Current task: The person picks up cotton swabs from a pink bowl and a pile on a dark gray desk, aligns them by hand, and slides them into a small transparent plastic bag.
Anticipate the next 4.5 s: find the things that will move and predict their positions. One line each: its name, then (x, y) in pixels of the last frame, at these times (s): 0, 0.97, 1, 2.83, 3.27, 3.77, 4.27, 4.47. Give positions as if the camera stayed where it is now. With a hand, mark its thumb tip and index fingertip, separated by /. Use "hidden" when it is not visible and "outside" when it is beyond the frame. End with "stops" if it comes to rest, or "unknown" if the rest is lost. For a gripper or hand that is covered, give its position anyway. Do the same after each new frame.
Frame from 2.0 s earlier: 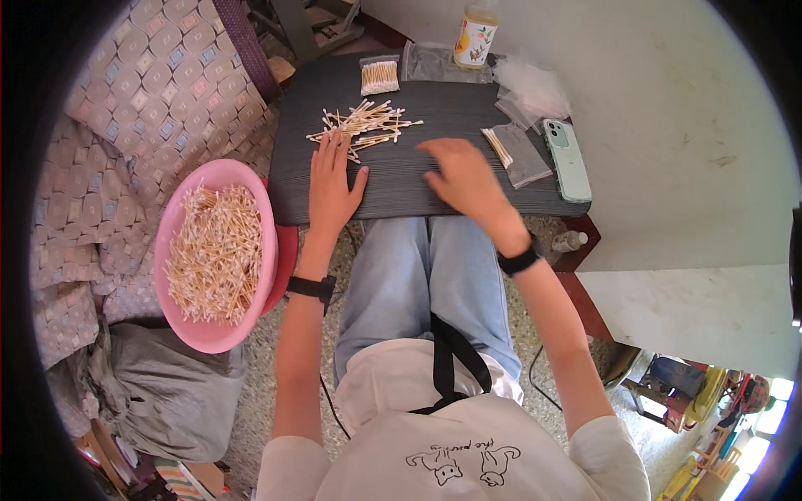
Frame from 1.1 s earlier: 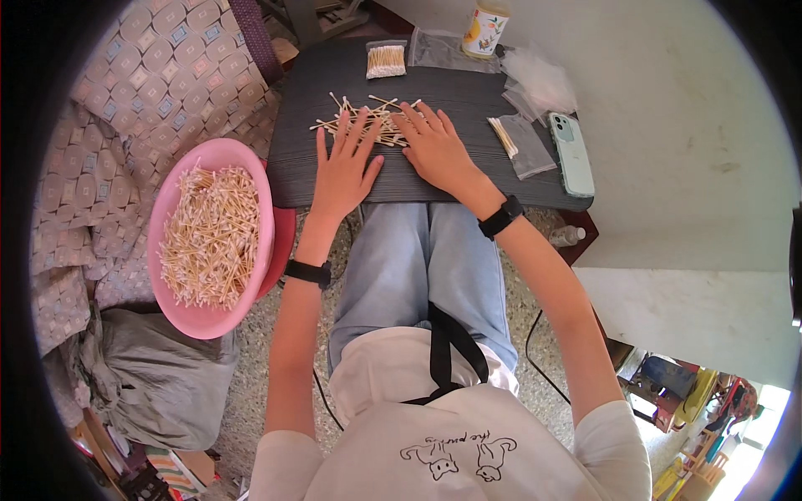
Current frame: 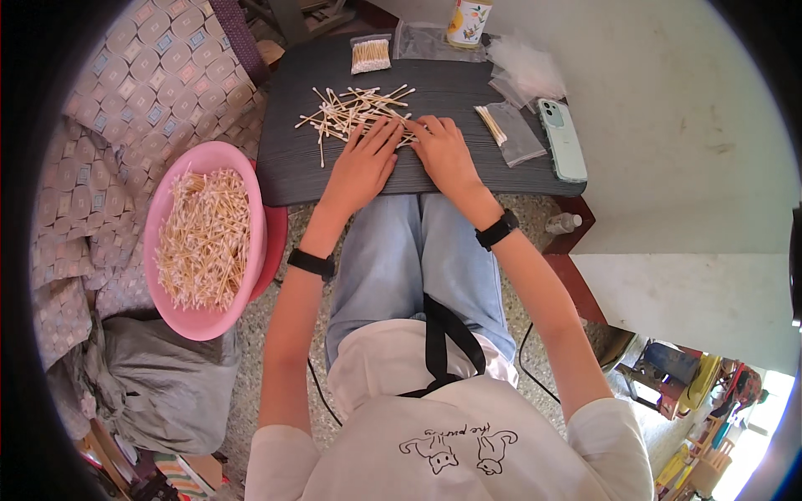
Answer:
small bunch of cotton swabs: (406, 135) (427, 139) (427, 140) (427, 156) (424, 156) (422, 156) stops
left hand: (393, 155)/(401, 125) (391, 124)/(380, 99) (391, 123)/(380, 99) (418, 180)/(418, 149) (417, 172)/(414, 141) (421, 173)/(416, 138) (418, 168)/(414, 139) (412, 174)/(409, 145)
right hand: (414, 145)/(409, 124) (443, 148)/(442, 141) (444, 149)/(443, 143) (440, 160)/(436, 153) (446, 149)/(443, 145) (429, 169)/(426, 145) (428, 174)/(429, 146) (427, 180)/(426, 151)

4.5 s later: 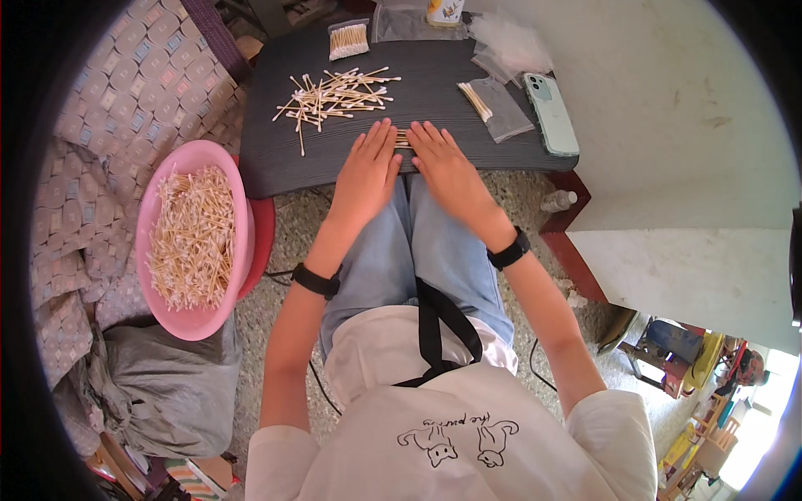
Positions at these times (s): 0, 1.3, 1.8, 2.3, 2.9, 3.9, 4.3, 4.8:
small bunch of cotton swabs: (402, 138) (402, 142) (402, 145) (400, 142) (398, 144) (404, 166) (430, 188) (434, 190)
left hand: (398, 157)/(393, 128) (386, 153)/(385, 124) (392, 153)/(385, 125) (387, 147)/(390, 138) (389, 148)/(387, 142) (390, 169)/(398, 159) (409, 191)/(421, 181) (413, 196)/(423, 183)
right hand: (413, 162)/(410, 133) (415, 151)/(408, 124) (413, 146)/(407, 123) (410, 146)/(409, 140) (417, 149)/(415, 146) (422, 170)/(421, 166) (436, 194)/(427, 189) (447, 197)/(446, 182)

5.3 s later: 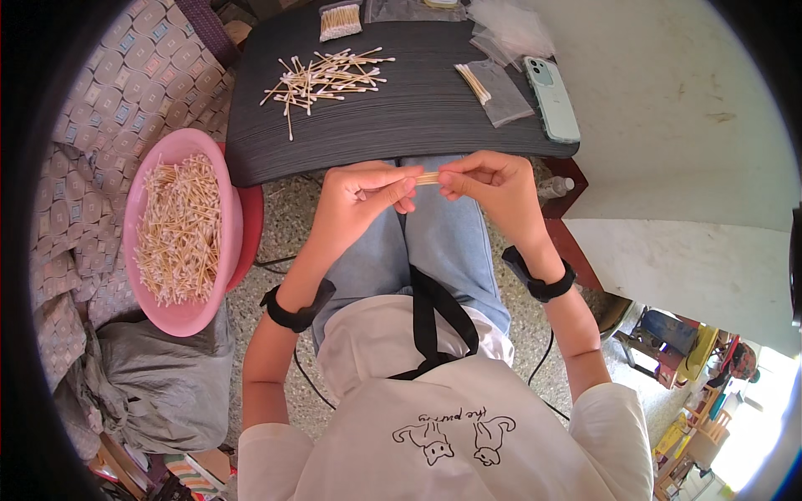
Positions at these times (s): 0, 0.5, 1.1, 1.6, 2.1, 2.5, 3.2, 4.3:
small transparent plastic bag: (495, 93) (495, 93) (495, 93) (498, 91) (461, 113) (449, 115) (440, 114) (432, 113)
small bunch of cotton swabs: (427, 179) (433, 188) (444, 189) (528, 144) (498, 156) (488, 147) (485, 145) (473, 137)
left hand: (409, 185)/(422, 169) (417, 192)/(428, 180) (429, 193)/(440, 184) (500, 136)/(497, 112) (472, 152)/(465, 151) (470, 153)/(465, 151) (463, 142)/(457, 136) (458, 135)/(453, 129)
right hand: (446, 179)/(444, 169) (448, 196)/(444, 181) (457, 198)/(457, 186) (530, 159)/(533, 156) (508, 169)/(511, 166) (496, 156)/(499, 154) (494, 153)/(496, 150) (486, 141)/(488, 140)

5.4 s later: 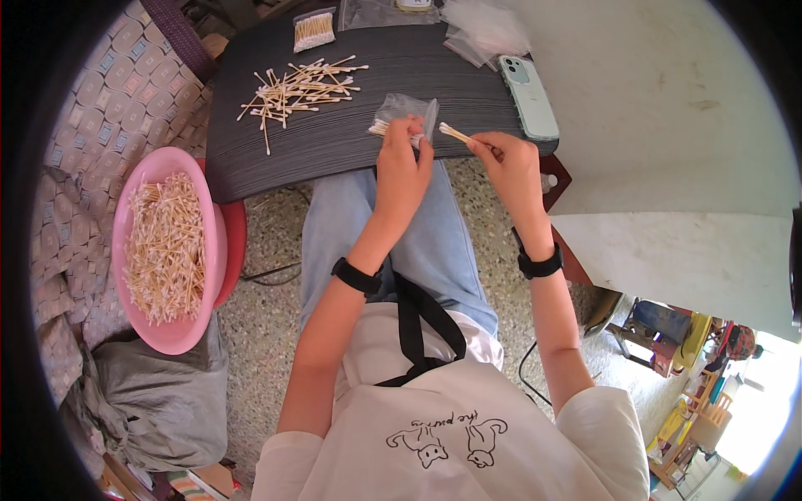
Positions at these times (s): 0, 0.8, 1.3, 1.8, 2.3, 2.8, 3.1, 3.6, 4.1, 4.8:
small transparent plastic bag: (405, 120) (403, 117) (399, 111) (401, 117) (393, 115) (386, 115) (377, 113) (375, 113) (384, 115) (393, 113)
small bunch of cotton swabs: (460, 135) (439, 132) (427, 125) (414, 123) (397, 119) (381, 119) hidden hidden hidden hidden
left hand: (421, 137)/(420, 130) (415, 131)/(415, 117) (426, 131)/(431, 121) (399, 126)/(406, 112) (388, 135)/(396, 110) (386, 141)/(403, 109) (384, 140)/(394, 109) (384, 136)/(389, 105) (385, 137)/(391, 108) (373, 120)/(355, 89)
right hand: (474, 144)/(475, 140) (455, 138)/(457, 136) (443, 128)/(445, 129) (436, 130)/(439, 128) (420, 124)/(423, 119) (409, 122)/(410, 115) (404, 119)/(404, 113) (394, 104)/(395, 103) (433, 126)/(433, 119) (419, 111)/(421, 94)

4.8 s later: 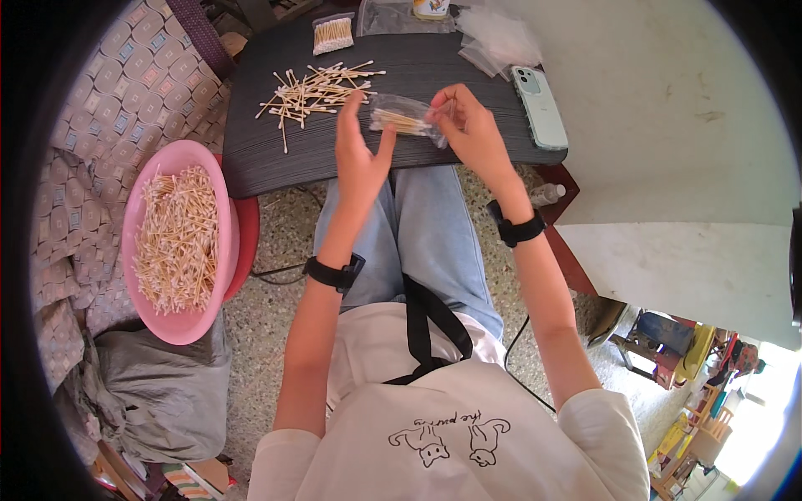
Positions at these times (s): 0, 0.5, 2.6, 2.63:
small transparent plastic bag: (407, 119) (418, 135) (421, 150) (421, 150)
left hand: (388, 125)/(371, 94) (393, 132)/(396, 124) (391, 146)/(393, 144) (393, 147)/(394, 143)
right hand: (432, 118)/(435, 102) (429, 122)/(427, 106) (426, 157)/(420, 152) (427, 156)/(421, 151)

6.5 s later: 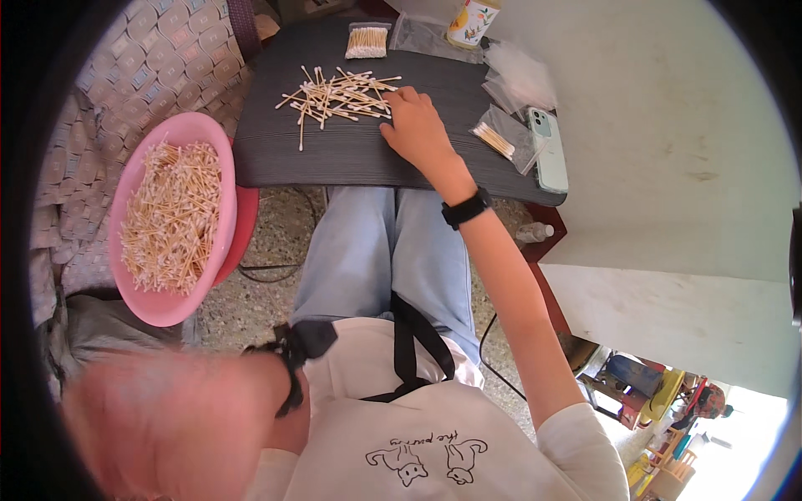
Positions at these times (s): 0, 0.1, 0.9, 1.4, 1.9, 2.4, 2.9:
small bunch of cotton swabs: hidden hidden (382, 105) (404, 147) (408, 144) (417, 147) (414, 149)
right hand: (380, 126)/(381, 97) (379, 123)/(384, 98) (400, 111)/(402, 111) (421, 153)/(420, 138) (430, 155)/(420, 138) (434, 142)/(430, 136) (434, 138)/(431, 130)

